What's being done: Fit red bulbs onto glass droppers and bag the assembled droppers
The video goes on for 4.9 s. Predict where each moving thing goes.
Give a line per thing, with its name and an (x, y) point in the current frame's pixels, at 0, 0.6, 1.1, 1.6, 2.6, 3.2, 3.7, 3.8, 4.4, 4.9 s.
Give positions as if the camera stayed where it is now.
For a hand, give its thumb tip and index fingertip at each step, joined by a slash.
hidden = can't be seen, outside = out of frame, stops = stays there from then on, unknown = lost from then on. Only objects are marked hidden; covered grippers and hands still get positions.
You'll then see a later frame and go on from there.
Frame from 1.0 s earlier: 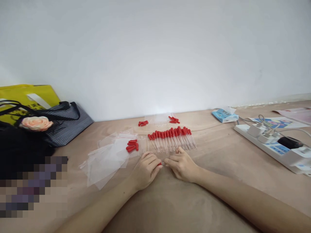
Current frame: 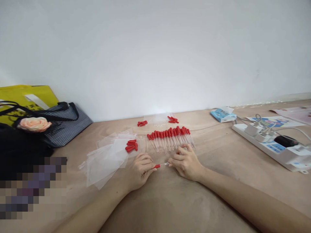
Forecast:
red rubber bulb: hidden hidden (128, 149) (125, 147) (154, 158) (153, 158) (156, 162) (156, 163) (155, 166) (157, 166)
clear glass dropper tube: hidden hidden hidden hidden (165, 154) (164, 157) (165, 161) stops
left hand: (156, 167)/(157, 171) (131, 144)/(132, 141) (133, 148)/(132, 148) (129, 145)/(129, 147) (156, 160)/(157, 159) (155, 159)/(157, 158) (156, 163)/(158, 164) (157, 164)/(158, 165) (158, 167)/(158, 170) (159, 167)/(160, 168)
right hand: (170, 163)/(170, 163) (156, 144)/(154, 140) (149, 144)/(150, 143) unknown

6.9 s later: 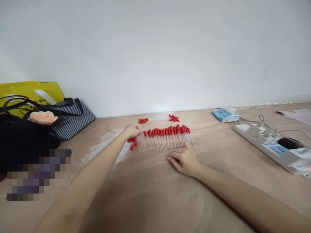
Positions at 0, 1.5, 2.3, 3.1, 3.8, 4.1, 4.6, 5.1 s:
red rubber bulb: (132, 148) (134, 157) (140, 161) (154, 156) (154, 156) (153, 157) (154, 161) (153, 160)
clear glass dropper tube: hidden hidden hidden (164, 154) (161, 158) stops
left hand: (143, 132)/(139, 134) (132, 151)/(130, 149) (144, 164)/(143, 164) (155, 157)/(158, 154) (153, 156)/(158, 154) (153, 157)/(157, 157) (155, 162)/(158, 162) (156, 161)/(158, 158)
right hand: (170, 158)/(171, 161) (148, 142)/(149, 144) (144, 137)/(146, 138) (169, 157)/(165, 155) (165, 161)/(163, 160) (164, 161)/(162, 161) (166, 160)/(163, 160) (163, 161)/(162, 160)

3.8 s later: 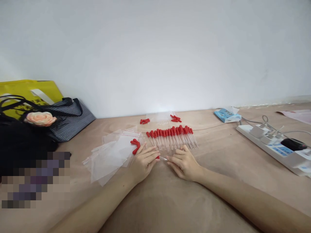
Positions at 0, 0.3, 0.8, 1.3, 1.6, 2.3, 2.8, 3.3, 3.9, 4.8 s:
red rubber bulb: (158, 158) (157, 159) (159, 163) (158, 162) (157, 159) (156, 158) (150, 147) (147, 128) (148, 133) (148, 133)
clear glass dropper tube: (166, 159) (165, 161) (165, 162) (165, 160) (166, 159) (166, 158) (161, 154) (150, 139) (151, 143) (151, 143)
left hand: (157, 158)/(162, 155) (157, 159)/(161, 158) (159, 164)/(162, 164) (161, 163)/(162, 159) (157, 161)/(159, 160) (159, 159)/(160, 156) (153, 145)/(147, 142) (153, 133)/(150, 130) (138, 137)/(138, 136) (141, 146)/(140, 143)
right hand: (169, 163)/(167, 161) (168, 163)/(166, 162) (171, 161)/(168, 162) (167, 163)/(166, 162) (168, 160)/(168, 159) (168, 160)/(167, 159) (166, 162)/(164, 159) (168, 161)/(165, 158) (168, 161)/(165, 160) (165, 157)/(165, 158)

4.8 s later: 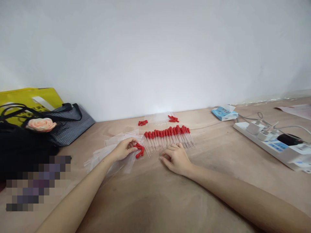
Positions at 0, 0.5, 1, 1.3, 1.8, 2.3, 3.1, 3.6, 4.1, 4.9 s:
red rubber bulb: (138, 156) (138, 156) (136, 155) (135, 150) (154, 165) (153, 157) (155, 158) (156, 161) (155, 163) (155, 164)
clear glass dropper tube: hidden hidden hidden (154, 155) (164, 158) (165, 157) (164, 157) (165, 161) (164, 162) (163, 163)
left hand: (139, 148)/(138, 144) (137, 145)/(136, 144) (140, 160)/(138, 157) (138, 154)/(135, 151) (157, 170)/(153, 166) (155, 160)/(155, 157) (157, 159)/(157, 162) (157, 162)/(158, 164) (157, 163)/(158, 165) (158, 165)/(158, 168)
right hand: (162, 158)/(163, 158) (147, 153)/(150, 155) (143, 155)/(143, 157) (163, 158)/(166, 160) (171, 159)/(173, 156) (169, 156)/(171, 158) (167, 160)/(168, 161) (167, 161)/(168, 163) (168, 162)/(168, 164) (164, 164)/(165, 167)

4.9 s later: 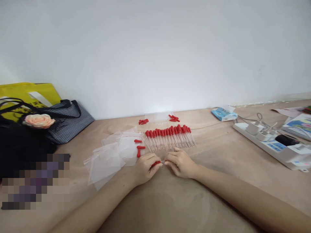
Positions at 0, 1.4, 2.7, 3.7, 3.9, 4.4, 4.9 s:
red rubber bulb: (156, 163) (166, 133) hidden hidden hidden hidden hidden
red rubber bulb: (138, 154) (138, 154) (138, 154) (138, 152) (136, 151) (156, 153) (156, 155)
clear glass dropper tube: hidden hidden hidden (151, 149) (153, 147) (168, 146) (166, 152)
left hand: (160, 163)/(160, 166) (139, 144)/(138, 145) (147, 139)/(148, 141) (142, 153)/(138, 153) (138, 151)/(137, 149) (158, 154)/(159, 153) (159, 156)/(159, 155)
right hand: (166, 162)/(167, 165) (167, 137)/(165, 132) (175, 141)/(173, 140) (154, 152)/(155, 149) (158, 149)/(159, 153) (177, 148)/(171, 145) (172, 155)/(167, 153)

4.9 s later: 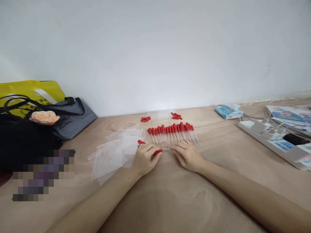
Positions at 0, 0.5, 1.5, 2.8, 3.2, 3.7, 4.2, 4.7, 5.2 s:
red rubber bulb: (158, 151) (159, 150) (161, 157) (154, 149) (140, 125) (149, 130) (147, 132) stops
clear glass dropper tube: (168, 149) (167, 152) (167, 156) (165, 152) (147, 135) (153, 139) (151, 141) (151, 141) hidden
red rubber bulb: hidden hidden hidden hidden (141, 142) (141, 142) (141, 141) (140, 139) (159, 147)
clear glass dropper tube: hidden hidden hidden hidden (155, 148) (155, 148) (155, 148) (151, 147) (172, 143)
left hand: (161, 153)/(161, 152) (160, 151)/(162, 152) (162, 158)/(164, 159) (160, 151)/(154, 141) (145, 126)/(139, 123) (151, 130)/(146, 129) (140, 141)/(141, 140) (140, 139)/(139, 139) (158, 149)/(161, 147)
right hand: (174, 153)/(169, 150) (173, 157)/(165, 153) (172, 156)/(169, 158) (170, 155)/(170, 155) (171, 154)/(169, 151) (173, 153)/(169, 152) (163, 149)/(166, 152) (153, 150)/(157, 154) (184, 144)/(175, 141)

